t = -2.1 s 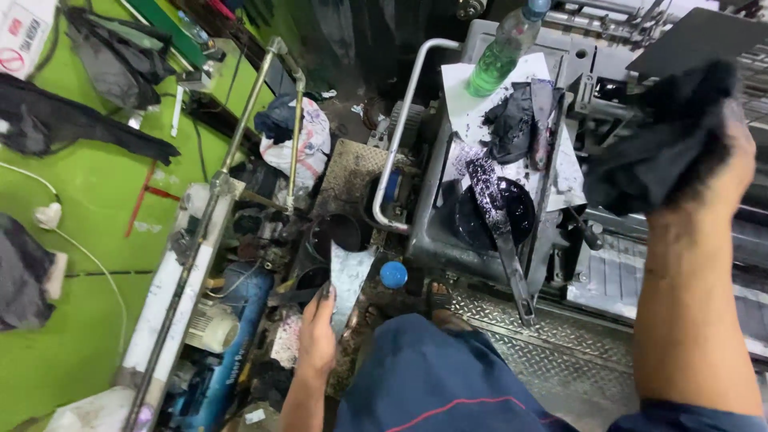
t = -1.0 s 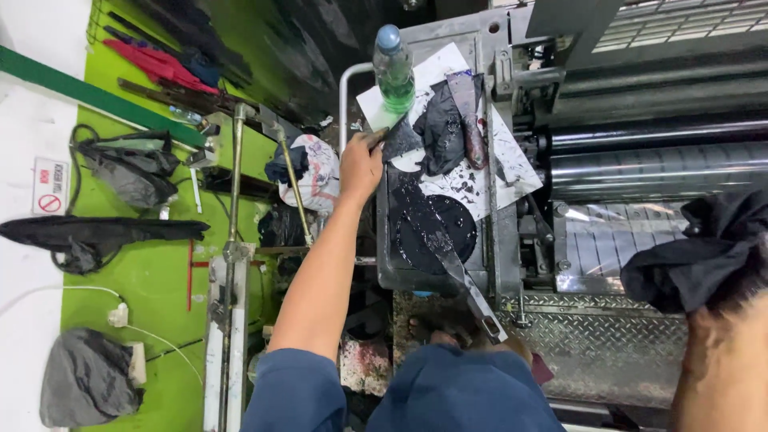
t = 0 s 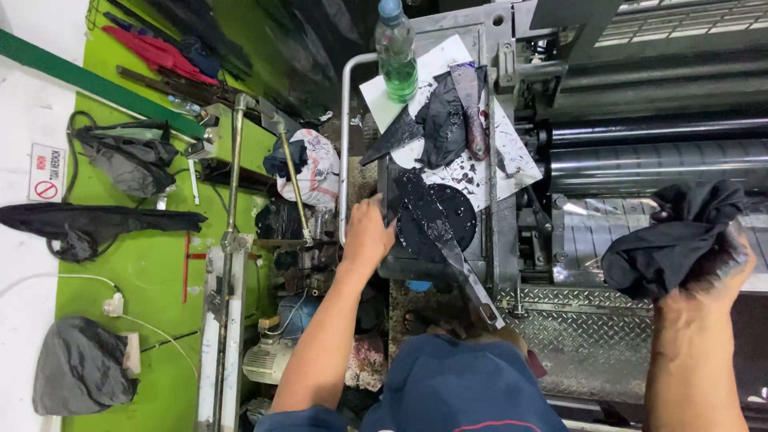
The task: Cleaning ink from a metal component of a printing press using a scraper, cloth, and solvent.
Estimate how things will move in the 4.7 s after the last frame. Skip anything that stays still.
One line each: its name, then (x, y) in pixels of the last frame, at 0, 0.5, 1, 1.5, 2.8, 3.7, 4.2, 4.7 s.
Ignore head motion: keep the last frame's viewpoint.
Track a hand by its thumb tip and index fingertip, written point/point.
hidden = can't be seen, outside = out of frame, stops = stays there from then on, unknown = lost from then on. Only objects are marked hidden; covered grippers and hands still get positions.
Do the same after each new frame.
triangular metal plate with curved edge: (391, 206) (382, 213) (381, 206) (342, 281) (305, 285) (326, 304) (363, 309) (324, 289)
black cloth: (670, 242) (635, 236) (573, 228) (335, 231) (346, 273) (376, 209) (324, 305) (393, 234)
left hand: (393, 224)/(381, 200) (374, 246)/(370, 226) (360, 237)/(367, 226) (355, 300)/(350, 280) (292, 301)/(321, 323) (313, 326)/(332, 324) (341, 326)/(357, 310) (295, 315)/(336, 319)
right hand: (698, 217)/(684, 206) (695, 211)/(675, 179) (618, 207)/(590, 184) (344, 258)/(338, 203) (332, 251)/(309, 241) (385, 164)/(383, 164) (314, 291)/(308, 284) (377, 210)/(378, 213)

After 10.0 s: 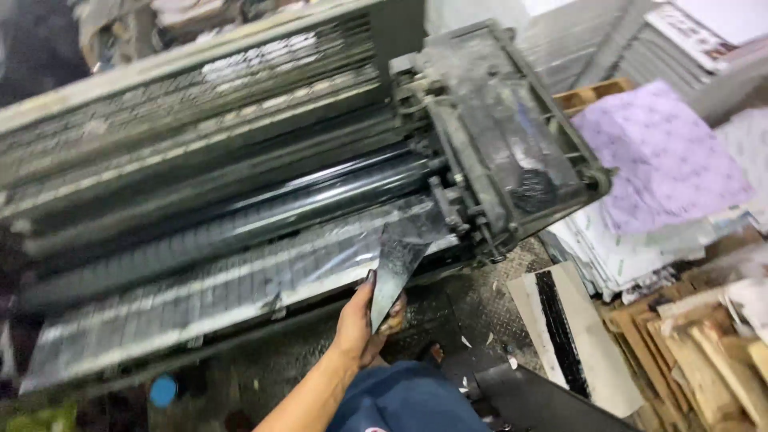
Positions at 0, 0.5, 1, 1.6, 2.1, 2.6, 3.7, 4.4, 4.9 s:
triangular metal plate with curved edge: (397, 262) (292, 324) outside outside outside outside outside outside outside
left hand: (374, 278)/(399, 288) (278, 337)/(300, 334) outside outside outside outside outside outside outside

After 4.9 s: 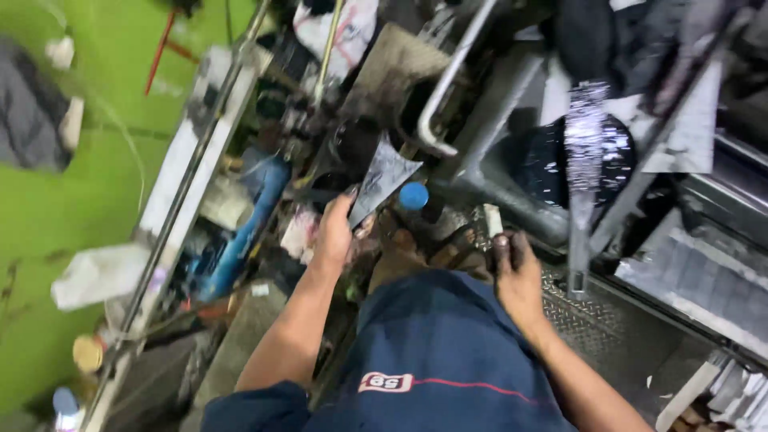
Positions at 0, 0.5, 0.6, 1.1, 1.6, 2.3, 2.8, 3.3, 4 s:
triangular metal plate with curved edge: (383, 178) (438, 170) (438, 168) (440, 169) (439, 169) (442, 164) (444, 162) (437, 166) (437, 170)
small flat scraper block: (493, 222) (489, 198) (480, 190) (467, 176) (463, 183) (467, 174) (469, 165) (461, 168) (454, 171)
left hand: (357, 186)/(365, 200) (411, 171)/(415, 187) (413, 169)/(414, 189) (408, 159)/(422, 173) (409, 184)/(427, 164) stops
right hand: (501, 237)/(495, 240) (488, 216)/(492, 210) (476, 214)/(489, 199) (452, 203)/(471, 175) (453, 206)/(465, 187) (452, 200)/(462, 181) (451, 195)/(465, 173) (447, 196)/(459, 179) (439, 199)/(453, 175)

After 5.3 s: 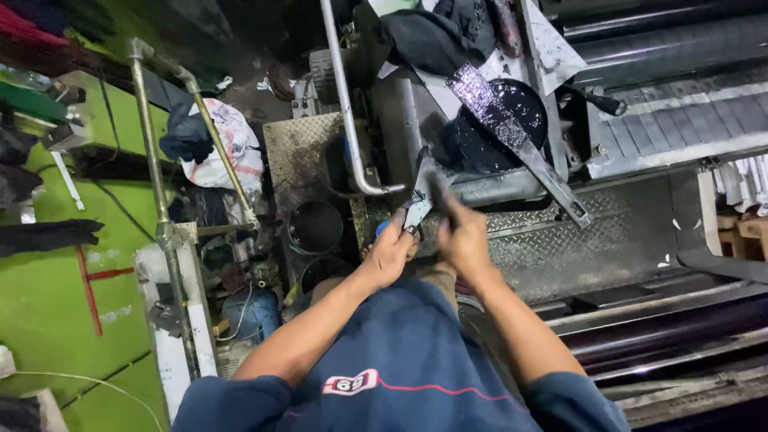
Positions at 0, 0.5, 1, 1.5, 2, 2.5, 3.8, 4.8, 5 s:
triangular metal plate with curved edge: (422, 196) (424, 182) (421, 186) (427, 188) (423, 187) (425, 173) (423, 176) stops
small flat scraper block: (436, 190) (432, 194) (428, 196) (417, 212) (448, 200) (451, 175) (453, 187) (445, 189) (434, 199)
left hand: (417, 236)/(418, 213) (415, 233)/(425, 224) (417, 230)/(423, 202) (414, 229)/(424, 216) (399, 201)/(399, 211) (401, 152)/(407, 149) (404, 154)/(403, 152) stops
right hand: (446, 222)/(442, 198) (444, 221)/(438, 201) (439, 223)/(434, 201) (435, 231)/(427, 208) (463, 232)/(457, 208) (466, 202)/(460, 187) (462, 210)/(456, 192) (457, 208)/(451, 194) (449, 218)/(443, 201)

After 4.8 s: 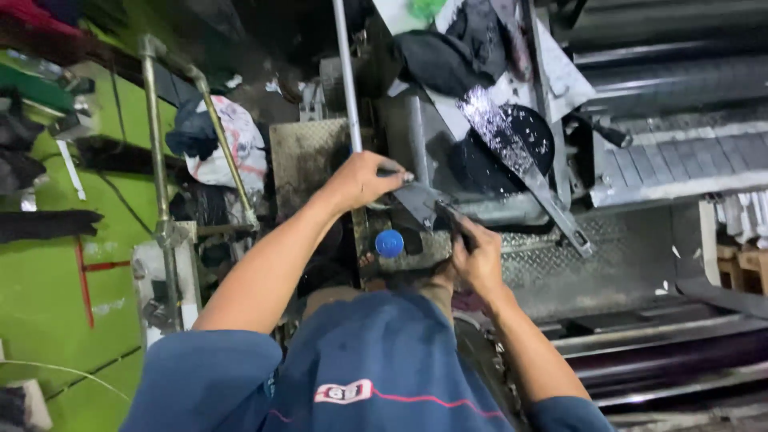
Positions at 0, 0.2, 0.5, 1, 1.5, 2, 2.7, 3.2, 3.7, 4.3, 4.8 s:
small flat scraper block: (445, 215) (433, 223) (439, 221) (447, 228) (447, 230) (443, 219) (445, 214) (448, 199) (437, 200) (456, 207) (447, 212)
left hand: (402, 178)/(404, 174) (402, 177)/(402, 173) (403, 179)/(403, 174) (403, 179)/(403, 173) (406, 176)/(405, 170) (401, 177)/(402, 171) (404, 181)/(404, 177) (395, 170)/(396, 186) (406, 177)/(390, 195) (393, 182)/(399, 200) (417, 220)/(408, 208)
right hand: (456, 234)/(451, 220) (447, 244)/(442, 227) (454, 243)/(449, 225) (450, 246)/(444, 228) (445, 248)/(437, 231) (454, 234)/(449, 217) (451, 242)/(447, 221) (450, 229)/(450, 211) (450, 223)/(447, 202) (469, 235)/(467, 208) (450, 235)/(450, 213)

